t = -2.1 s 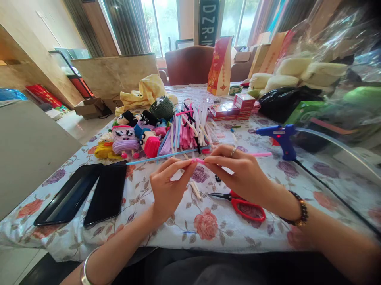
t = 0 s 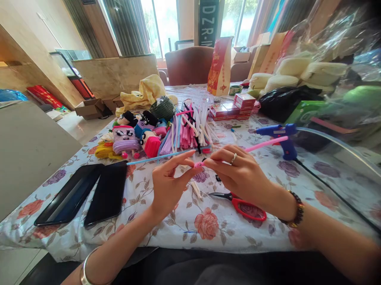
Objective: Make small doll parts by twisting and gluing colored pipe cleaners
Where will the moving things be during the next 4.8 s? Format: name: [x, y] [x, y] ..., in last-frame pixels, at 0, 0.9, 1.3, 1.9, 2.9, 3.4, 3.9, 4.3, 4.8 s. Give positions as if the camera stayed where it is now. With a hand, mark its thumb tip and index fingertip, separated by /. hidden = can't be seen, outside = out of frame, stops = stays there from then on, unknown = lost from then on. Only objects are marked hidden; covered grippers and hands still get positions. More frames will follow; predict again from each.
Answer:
long pink pipe cleaner: [250, 149] [253, 150] [249, 153] [248, 153] [251, 148] [249, 151] [252, 147] [252, 158] [256, 161]
small pink and cream doll part: [198, 165] [198, 163] [197, 165] [197, 166] [198, 169] [196, 174] [199, 167] stops
left hand: [200, 170]/[194, 152] [200, 165]/[189, 157] [199, 165]/[186, 161] [202, 168]/[186, 159] [200, 167]/[189, 155] [198, 173]/[188, 159] [201, 168]/[191, 155] [200, 170]/[188, 167] [198, 176]/[194, 173]

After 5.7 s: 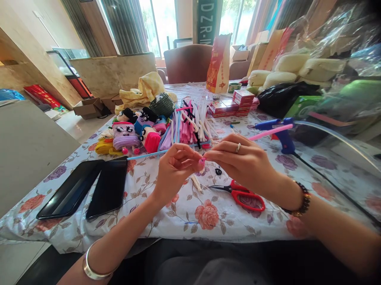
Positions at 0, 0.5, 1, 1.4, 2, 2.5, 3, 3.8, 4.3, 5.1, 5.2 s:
long pink pipe cleaner: [252, 139] [252, 144] [251, 145] [251, 148] [252, 141] [228, 163] [225, 166] [245, 199] [266, 153] [231, 166] [231, 167]
small pink and cream doll part: [202, 163] [199, 160] [198, 161] [198, 159] [201, 158] [197, 163] [197, 162] [196, 158] [199, 156] [195, 161] [195, 161]
left hand: [206, 165]/[193, 156] [207, 166]/[192, 158] [204, 167]/[192, 163] [202, 164]/[190, 161] [205, 163]/[190, 156] [199, 170]/[194, 173] [195, 167]/[192, 171] [194, 166]/[196, 167] [200, 161]/[189, 156] [198, 164]/[187, 167] [198, 165]/[187, 167]
right hand: [214, 156]/[206, 162] [211, 162]/[206, 167] [213, 162]/[204, 168] [211, 159]/[201, 163] [212, 157]/[207, 161] [204, 161]/[201, 165] [204, 168]/[196, 171] [202, 165]/[194, 162] [213, 152]/[203, 157] [209, 162]/[200, 166] [209, 162]/[200, 167]

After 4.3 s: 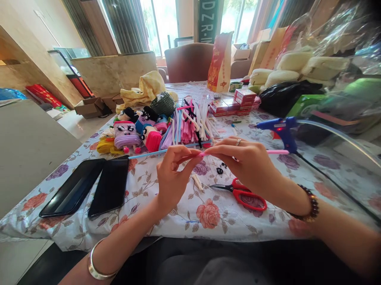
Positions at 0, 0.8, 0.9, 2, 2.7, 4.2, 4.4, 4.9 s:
long pink pipe cleaner: [269, 152] [233, 165] [233, 166] [251, 137] [267, 157] [265, 148] [214, 148] [214, 163]
small pink and cream doll part: [201, 155] [196, 159] [197, 159] [208, 165] [198, 159] [202, 154] [204, 155] [212, 165]
left hand: [202, 159]/[191, 155] [200, 163]/[189, 165] [200, 164]/[189, 166] [211, 165]/[211, 166] [200, 158]/[198, 160] [204, 159]/[203, 153] [206, 162]/[198, 152] [213, 169]/[201, 157]
right hand: [215, 151]/[204, 156] [210, 160]/[201, 165] [210, 161]/[202, 166] [219, 153]/[207, 165] [210, 159]/[200, 163] [211, 152]/[206, 153] [214, 151]/[206, 149] [221, 160]/[212, 161]

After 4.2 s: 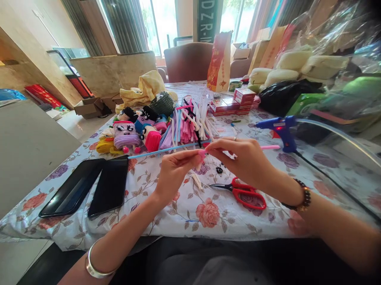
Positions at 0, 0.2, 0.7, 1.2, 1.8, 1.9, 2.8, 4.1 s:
long pink pipe cleaner: [264, 147] [213, 148] [213, 163] [214, 167] [211, 155] [213, 153] [209, 159] [208, 162]
small pink and cream doll part: [201, 154] [204, 155] [211, 164] [212, 168] [205, 159] [204, 157] [206, 160] [206, 164]
left hand: [203, 159]/[202, 152] [205, 161]/[197, 152] [212, 168]/[200, 156] [214, 171]/[196, 163] [212, 167]/[198, 156] [210, 163]/[196, 154] [209, 165]/[201, 160] [207, 166]/[204, 160]
right hand: [210, 151]/[206, 153] [213, 151]/[205, 148] [220, 160]/[211, 161] [222, 162]/[215, 164] [222, 157]/[214, 157] [220, 156]/[214, 154] [221, 158]/[212, 160] [220, 158]/[214, 166]

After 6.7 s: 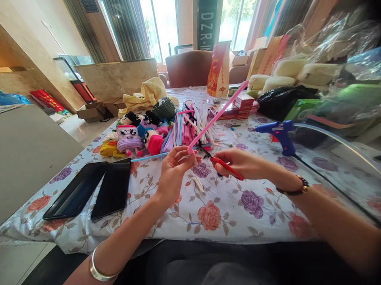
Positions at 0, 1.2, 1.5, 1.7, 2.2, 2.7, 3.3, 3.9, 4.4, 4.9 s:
long pink pipe cleaner: [219, 114] [231, 140] [237, 138] [240, 138] [234, 136] [219, 115] [194, 119] stops
small pink and cream doll part: [192, 154] [196, 153] [195, 154] [195, 154] [196, 153] [194, 131] [174, 131] [174, 131] [185, 136] [188, 137]
red-handled scissors: [221, 164] [222, 164] [221, 164] [221, 165] [221, 164] [215, 134] [190, 130] [210, 142] [271, 163] [277, 158]
left hand: [197, 154]/[190, 151] [199, 154]/[198, 154] [199, 154]/[199, 154] [199, 154]/[199, 155] [199, 154]/[199, 155] [202, 128]/[196, 132] [178, 131]/[176, 130] [179, 128]/[176, 129] [197, 133]/[192, 132] [200, 132]/[195, 133]
right hand: [211, 169]/[223, 172] [207, 165]/[223, 175] [207, 165]/[222, 175] [206, 167]/[223, 175] [205, 166]/[222, 173] [199, 137]/[218, 147] [177, 136]/[190, 140] [198, 146]/[214, 150] [261, 168]/[286, 166] [270, 160]/[288, 158]

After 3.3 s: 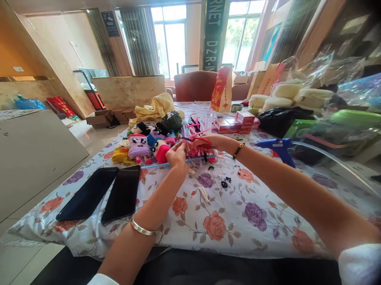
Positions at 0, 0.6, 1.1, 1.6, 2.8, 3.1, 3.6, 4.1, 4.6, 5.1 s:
small pink and cream doll part: [183, 142] [184, 143] [194, 148] [197, 149] [217, 155] [219, 156] stops
red-handled scissors: [200, 142] [218, 154] [274, 176] [279, 172] [284, 178] stops
left hand: [187, 142]/[185, 142] [188, 140]/[185, 140] [205, 145]/[200, 145] [208, 145]/[203, 145] [217, 152]/[215, 155] [221, 152]/[216, 159] [223, 153]/[217, 164] [220, 158]/[216, 166] [221, 150]/[218, 160] [223, 153]/[218, 160]
right hand: [187, 147]/[198, 151] [206, 158]/[221, 162] [264, 180]/[288, 180] [273, 174]/[290, 173] [219, 157]/[227, 166] [221, 156]/[225, 165] [221, 156]/[224, 166] [220, 156]/[226, 170] [224, 153]/[225, 166] [222, 155]/[225, 169]

